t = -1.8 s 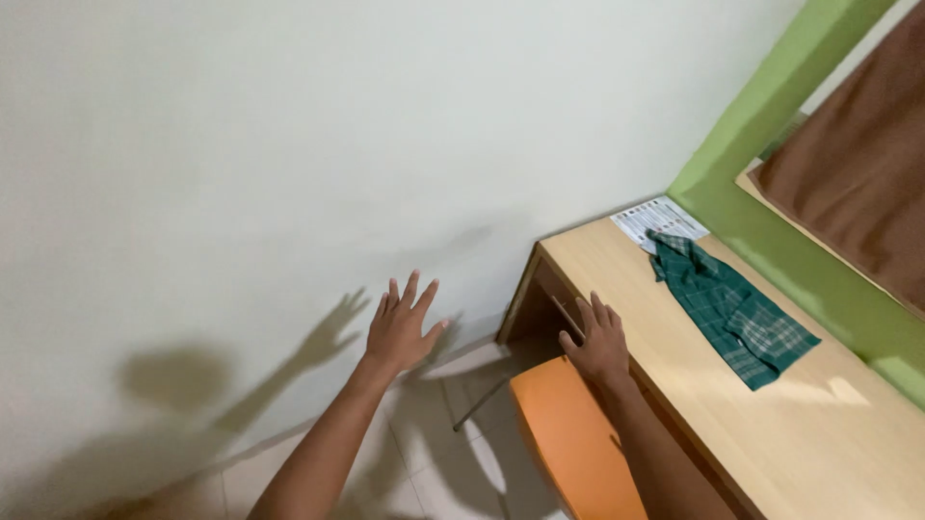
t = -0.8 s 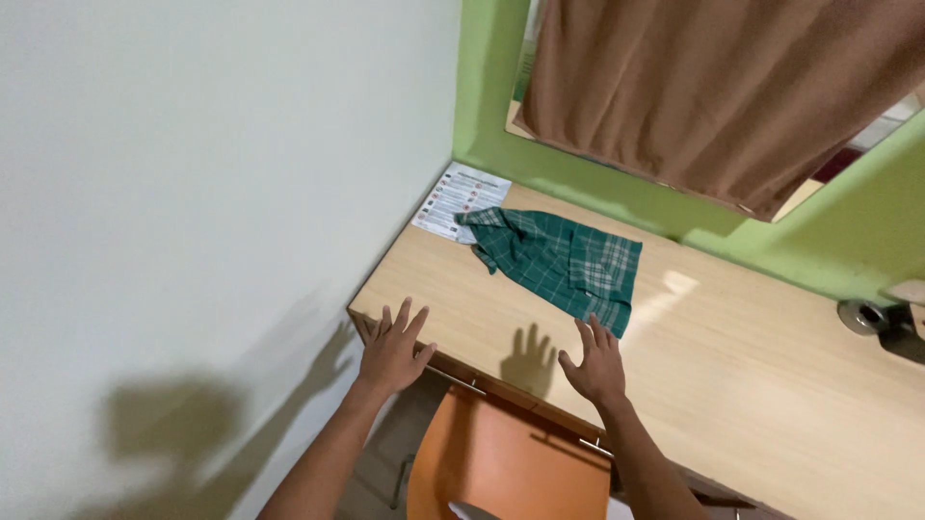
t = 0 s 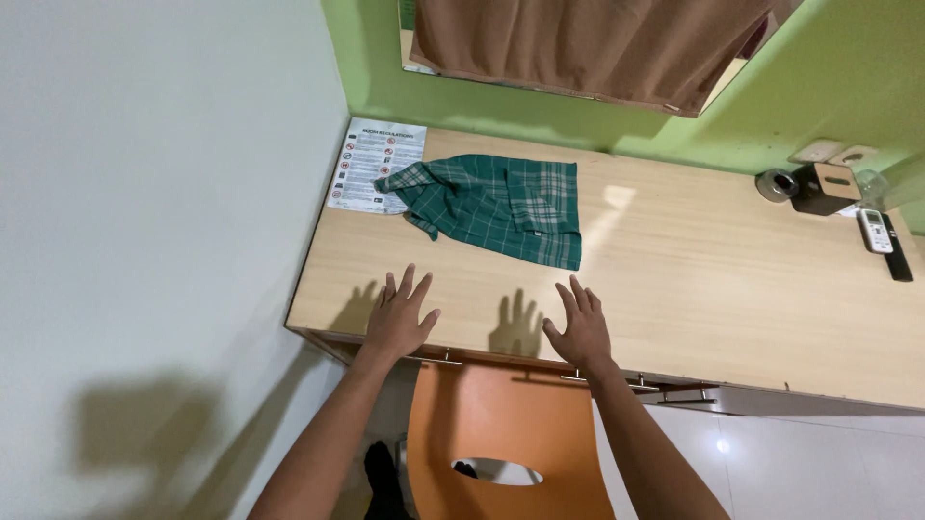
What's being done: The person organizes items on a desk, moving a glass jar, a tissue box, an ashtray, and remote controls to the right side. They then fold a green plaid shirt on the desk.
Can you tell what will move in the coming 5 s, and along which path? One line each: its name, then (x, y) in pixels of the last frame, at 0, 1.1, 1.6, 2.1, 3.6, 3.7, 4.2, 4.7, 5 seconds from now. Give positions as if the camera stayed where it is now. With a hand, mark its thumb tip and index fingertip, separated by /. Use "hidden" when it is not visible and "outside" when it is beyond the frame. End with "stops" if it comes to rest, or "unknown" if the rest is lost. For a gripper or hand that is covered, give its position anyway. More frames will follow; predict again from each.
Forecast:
left hand: (436, 312)/(428, 273) (445, 509)/(432, 449) outside outside (476, 443)/(506, 413) (476, 435)/(505, 404) (474, 396)/(508, 365) (487, 401)/(512, 359) (475, 391)/(510, 357)
right hand: (545, 321)/(560, 283) (572, 502)/(593, 453) outside outside/(582, 519) (573, 464)/(577, 423) (572, 458)/(577, 414) (565, 417)/(574, 372) stops

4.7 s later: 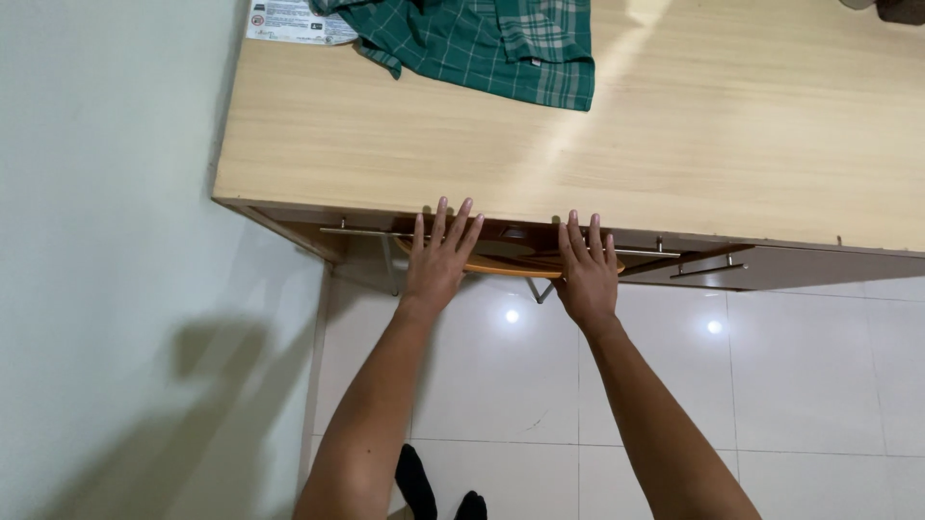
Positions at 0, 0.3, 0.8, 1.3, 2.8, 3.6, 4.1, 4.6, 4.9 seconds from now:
left hand: (458, 268)/(485, 216) (443, 257)/(483, 214) (448, 260)/(486, 213) (451, 262)/(489, 218) (396, 78)/(387, 21) (440, 72)/(429, 33) (445, 97)/(436, 57) (452, 149)/(444, 105) (453, 144)/(442, 109)
right hand: (552, 276)/(562, 223) (555, 279)/(560, 228) (562, 281)/(560, 228) (559, 285)/(560, 228) (532, 90)/(564, 31) (504, 75)/(513, 31) (510, 84)/(517, 52) (519, 129)/(533, 103) (520, 121)/(530, 92)

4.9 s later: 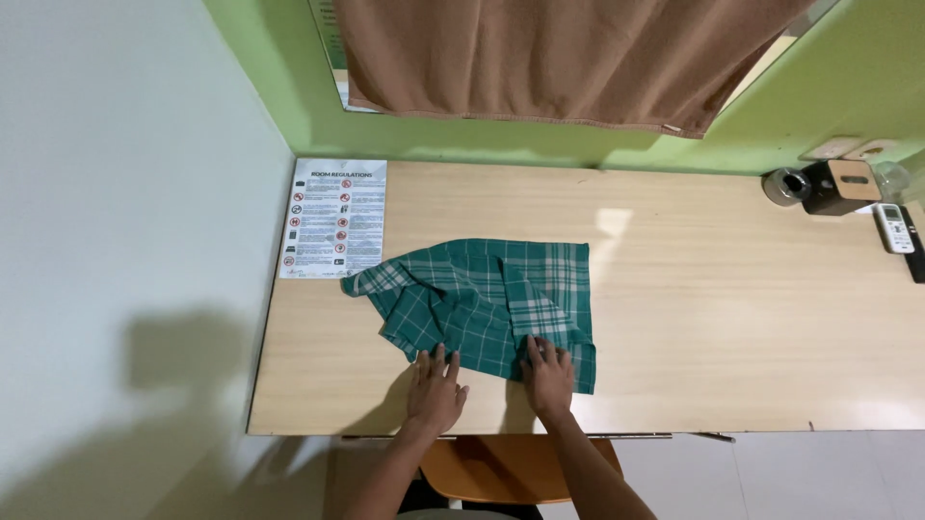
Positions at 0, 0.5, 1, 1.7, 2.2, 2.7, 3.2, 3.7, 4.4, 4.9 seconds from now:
green plaid cloth: (486, 308) (486, 308) (482, 312) (502, 319) (484, 321) (480, 325) (474, 323) (469, 319) (476, 311) (467, 331)
left hand: (465, 388)/(453, 353) (462, 390)/(457, 361) (506, 355)/(514, 315) (444, 292)/(448, 281) (472, 328)/(479, 313) (382, 314)/(381, 296) (431, 343)/(430, 332) (374, 327)/(361, 303) (377, 306)/(374, 296) (424, 287)/(418, 272)
right hand: (521, 363)/(528, 335) (524, 350)/(530, 337) (529, 363)/(524, 347) (635, 338)/(636, 325) (497, 333)/(494, 318) (545, 328)/(549, 321) (437, 357)/(438, 322) (454, 361)/(445, 350) (452, 351)/(441, 338) (433, 314)/(434, 302)

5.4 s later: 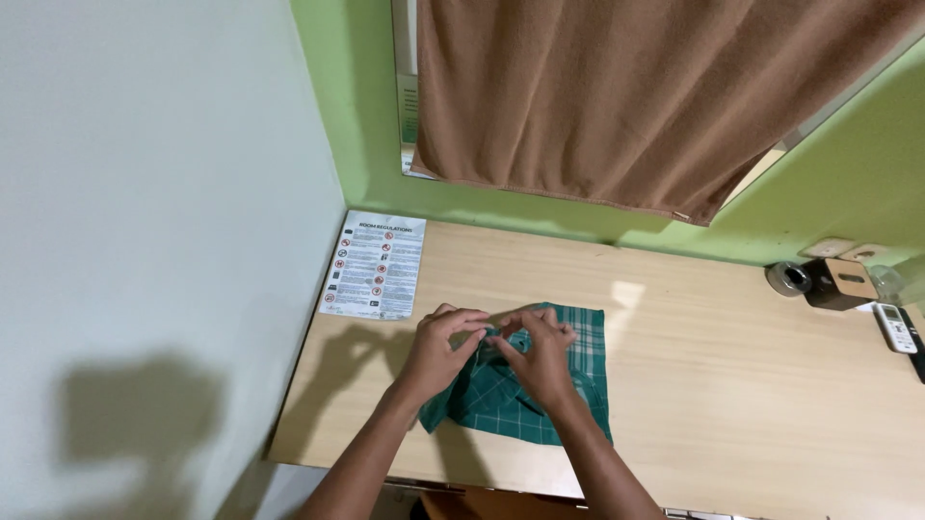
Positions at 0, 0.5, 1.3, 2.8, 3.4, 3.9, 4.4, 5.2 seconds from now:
green plaid cloth: (513, 378) (517, 380) (520, 384) (518, 366) (503, 319) (504, 300) (503, 318) (501, 348)
left hand: (480, 334)/(485, 315) (487, 338)/(483, 320) (482, 338)/(484, 326) (432, 376)/(430, 373) (413, 242)/(414, 233) (424, 207)/(422, 193) (452, 232)/(452, 220) (522, 307)/(525, 279)
right hand: (493, 343)/(501, 327) (498, 347)/(503, 338) (495, 340)/(491, 324) (550, 314)/(552, 309) (594, 254)/(595, 248) (613, 235)/(618, 229) (591, 257)/(597, 252) (550, 301)/(563, 285)

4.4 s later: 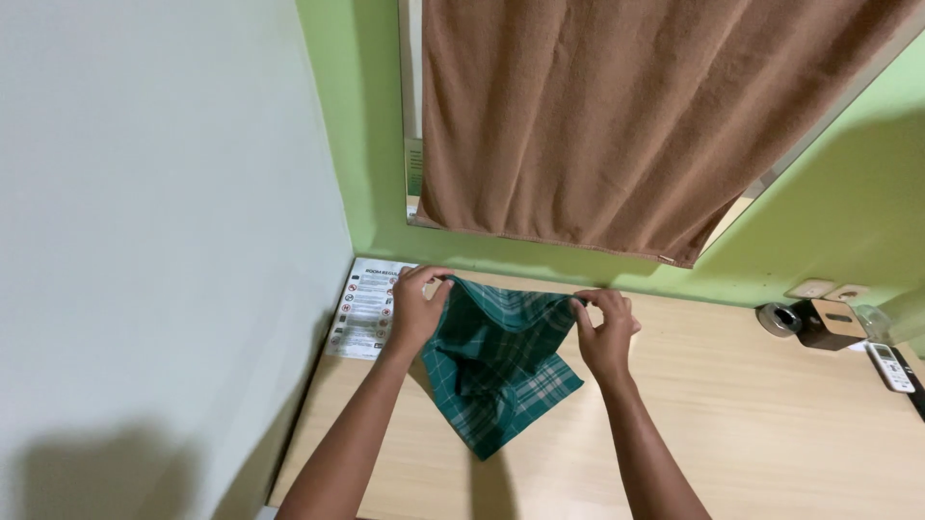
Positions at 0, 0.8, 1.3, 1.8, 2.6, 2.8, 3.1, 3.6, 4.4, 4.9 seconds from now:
green plaid cloth: (496, 361) (494, 390) (487, 396) (489, 397) (468, 391) (471, 392) (473, 396) (474, 398) (471, 399) (488, 399)
left hand: (448, 281)/(447, 270) (513, 350)/(515, 323) (503, 344)/(506, 340) (483, 348)/(479, 339) (434, 343)/(431, 335) (433, 346)/(432, 339) (432, 350)/(432, 342) (437, 354)/(436, 345) (426, 347)/(424, 338) (438, 343)/(432, 337)
right hand: (575, 303)/(581, 298) (539, 345)/(550, 329) (514, 362)/(527, 343) (499, 361)/(506, 355) (480, 384)/(493, 374) (464, 377)/(474, 359) (461, 379)/(467, 365) (454, 386)/(463, 375) (498, 394)/(502, 386) (504, 364)/(504, 358)

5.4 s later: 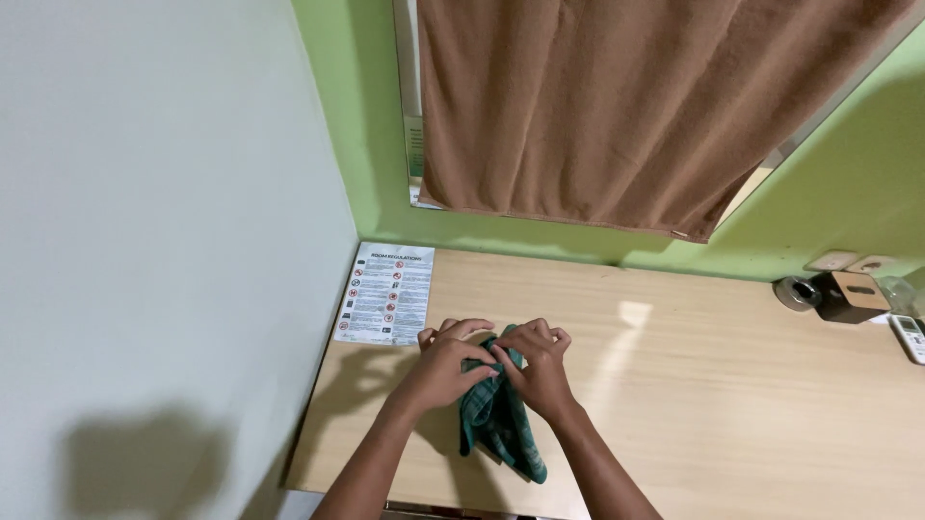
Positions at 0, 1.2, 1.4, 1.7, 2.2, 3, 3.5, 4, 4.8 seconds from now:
green plaid cloth: (499, 404) (486, 395) (492, 404) (491, 405) (480, 375) (471, 368) (477, 359) (483, 361) (503, 419)
left hand: (491, 381)/(495, 369) (476, 366)/(479, 356) (482, 381)/(488, 369) (486, 355)/(488, 346) (482, 338)/(482, 329) (432, 308)/(430, 302) (414, 312)/(410, 304) (400, 314)/(397, 306) (517, 413)/(520, 404)
right hand: (497, 354)/(499, 348) (491, 353)/(498, 347) (493, 352)/(501, 349) (503, 361)/(508, 353) (495, 372)/(502, 357) (512, 397)/(529, 395) (542, 395)/(550, 384) (557, 392)/(563, 382) (539, 381)/(549, 376)

